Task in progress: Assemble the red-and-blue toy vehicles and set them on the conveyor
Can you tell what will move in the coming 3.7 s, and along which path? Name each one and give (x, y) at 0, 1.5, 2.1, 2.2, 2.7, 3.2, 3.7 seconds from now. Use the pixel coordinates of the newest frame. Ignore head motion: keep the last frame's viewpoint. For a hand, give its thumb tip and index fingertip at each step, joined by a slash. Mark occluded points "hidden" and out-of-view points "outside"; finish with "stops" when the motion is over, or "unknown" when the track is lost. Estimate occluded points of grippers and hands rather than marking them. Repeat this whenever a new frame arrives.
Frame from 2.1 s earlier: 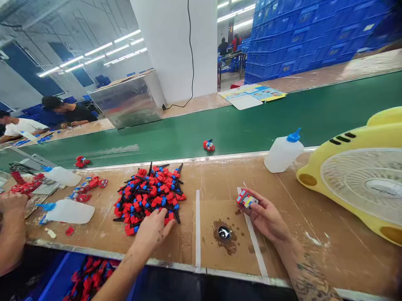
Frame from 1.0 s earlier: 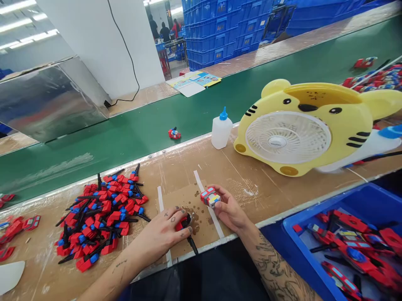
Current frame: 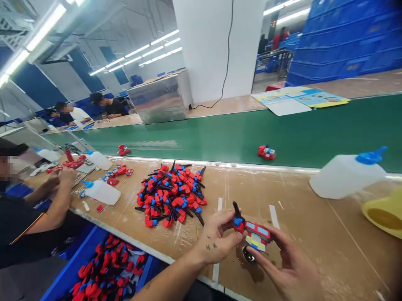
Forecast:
red toy truck body: (257, 236) (229, 155) (247, 150) stops
red-and-blue toy arm with black tip: (239, 222) (231, 150) (249, 146) stops
red-and-blue toy arm with black tip: hidden hidden hidden hidden (177, 208) (236, 246) (256, 267)
left hand: (249, 241)/(244, 213) (237, 161)/(233, 144) (173, 209)/(179, 203) (176, 208)/(183, 204) (184, 209)/(183, 204) (236, 253)/(247, 245) (247, 265)/(276, 285)
right hand: (254, 247)/(262, 225) (266, 207)/(269, 210) (265, 208)/(268, 212) (267, 209)/(268, 212) (271, 208)/(269, 212) (274, 207)/(272, 211) (276, 206)/(273, 210)

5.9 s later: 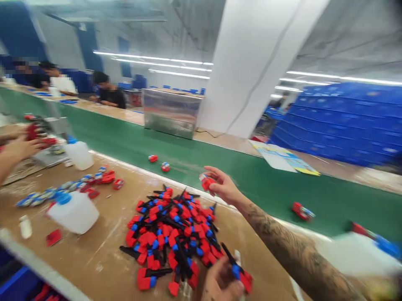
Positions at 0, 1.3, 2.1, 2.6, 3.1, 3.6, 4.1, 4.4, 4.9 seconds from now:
red-and-blue toy arm with black tip: (238, 272) (290, 298) (263, 198) (302, 210) (373, 232) stops
red toy truck body: (206, 181) outside (282, 210) (321, 221) (371, 234) stops
red toy truck body: (165, 167) (165, 167) (165, 167) (165, 167) (187, 175) (234, 221) (271, 279) (271, 279) (263, 273)
red-and-blue toy arm with black tip: hidden hidden hidden hidden hidden (218, 263) (217, 275) (237, 268) outside
left hand: (238, 288)/(233, 261) outside/(295, 296) (272, 215)/(266, 206) unknown
right hand: (204, 185)/(200, 169) outside (313, 292)/(322, 266) (285, 218)/(282, 208) (195, 178)/(193, 172) (261, 239)/(256, 221) outside/(306, 281) outside/(315, 291) outside/(311, 287)

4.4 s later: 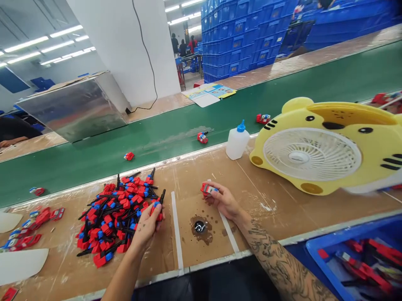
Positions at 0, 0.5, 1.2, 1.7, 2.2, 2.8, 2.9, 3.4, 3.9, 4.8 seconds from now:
red toy truck body: (209, 190) (212, 187) (211, 193) (193, 200) (178, 190) (154, 172) (143, 165) (159, 148) (172, 149) (207, 134)
red-and-blue toy arm with black tip: (158, 207) (202, 233) (191, 208) (181, 194) (170, 181) (147, 164) (135, 156) (155, 140) (170, 143) (207, 131)
red toy truck body: (129, 156) (129, 156) (129, 156) (129, 156) (129, 156) (129, 156) (129, 156) (172, 145) (210, 175) (203, 187)
left hand: (161, 204)/(164, 210) (189, 238)/(205, 237) (186, 221)/(189, 207) (184, 206)/(183, 194) (192, 192)/(175, 176) (170, 175)/(161, 164) (161, 170)/(152, 160) (167, 149)/(162, 145) (176, 149)/(168, 141) (149, 238)/(168, 226)
right hand: (212, 193)/(204, 184) (208, 191)/(204, 183) (205, 209)/(205, 188) (192, 217)/(192, 197) (186, 195)/(179, 188) (173, 149)/(170, 147) (166, 149)/(159, 145) (176, 154)/(174, 145) (213, 173)/(210, 173) (208, 183)/(206, 175)

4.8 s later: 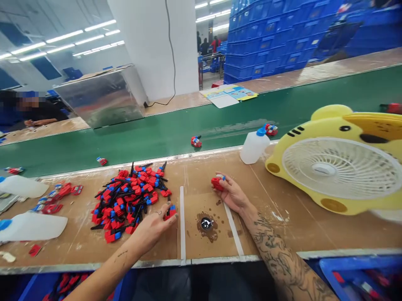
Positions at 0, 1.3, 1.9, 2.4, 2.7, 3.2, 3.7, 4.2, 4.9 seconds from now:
red toy truck body: (219, 183) (214, 183) (210, 187) (207, 190) (204, 188) (196, 162) (201, 152) (219, 140) (219, 140)
red-and-blue toy arm with black tip: (170, 212) (196, 237) (184, 210) (193, 189) (192, 183) (191, 157) (203, 142) (220, 136) (220, 136)
red toy truck body: (102, 161) (102, 161) (102, 161) (102, 161) (102, 161) (102, 161) (102, 161) (102, 161) (162, 166)
left hand: (156, 224)/(174, 217) (199, 230)/(209, 235) (195, 210)/(198, 200) (201, 191)/(199, 180) (211, 187)/(202, 175) (207, 160)/(200, 151) (203, 141)/(199, 140) (168, 187)/(171, 187) (167, 211)/(170, 193)
right hand: (220, 182)/(218, 174) (224, 181)/(218, 175) (219, 190)/(215, 176) (209, 198)/(210, 179) (206, 192)/(208, 175) (205, 174)/(215, 155) (212, 172)/(215, 166) (150, 148)/(150, 146) (193, 161)/(190, 161)

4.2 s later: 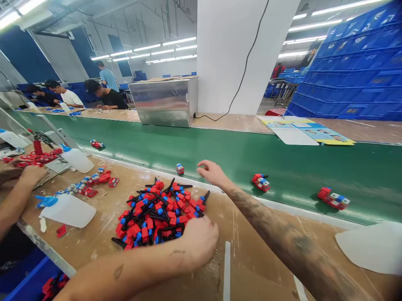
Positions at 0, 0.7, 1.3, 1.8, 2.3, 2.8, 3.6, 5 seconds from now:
red toy truck body: (180, 169) (265, 235) outside outside outside outside outside (248, 184)
red-and-blue toy arm with black tip: hidden (209, 227) (198, 246) (191, 272) (208, 294) outside (225, 263) (249, 174)
left hand: (211, 234)/(212, 233) (202, 272)/(210, 243) (212, 270)/(215, 251) (205, 294)/(217, 286) outside outside outside/(271, 290) (272, 187)/(266, 183)
right hand: (199, 170)/(198, 166) (264, 220)/(254, 215) outside/(324, 294) outside outside/(320, 293) outside/(329, 300) outside (309, 263)/(308, 250)

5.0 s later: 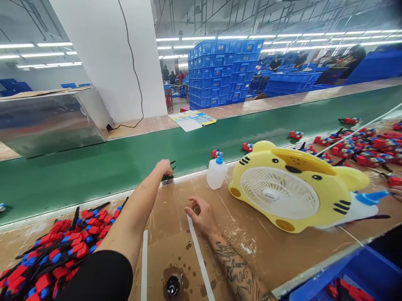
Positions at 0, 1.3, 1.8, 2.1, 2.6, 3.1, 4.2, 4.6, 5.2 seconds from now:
red toy truck body: (168, 174) (200, 159) stops
red-and-blue toy arm with black tip: (171, 166) (201, 156) stops
red toy truck body: hidden outside outside outside (185, 246) (216, 258) (183, 276) (169, 269) (176, 170)
red-and-blue toy arm with black tip: hidden hidden hidden hidden (112, 290) outside (160, 267) (156, 247) (173, 163)
left hand: (174, 170)/(171, 169) (140, 245)/(137, 250) unknown
right hand: (185, 208)/(188, 201) (42, 208)/(48, 209) (17, 212)/(20, 214) (27, 199)/(33, 192) (206, 223)/(197, 218) (217, 248)/(208, 237) (183, 296)/(182, 249) (172, 274)/(169, 245) (189, 203)/(194, 188)

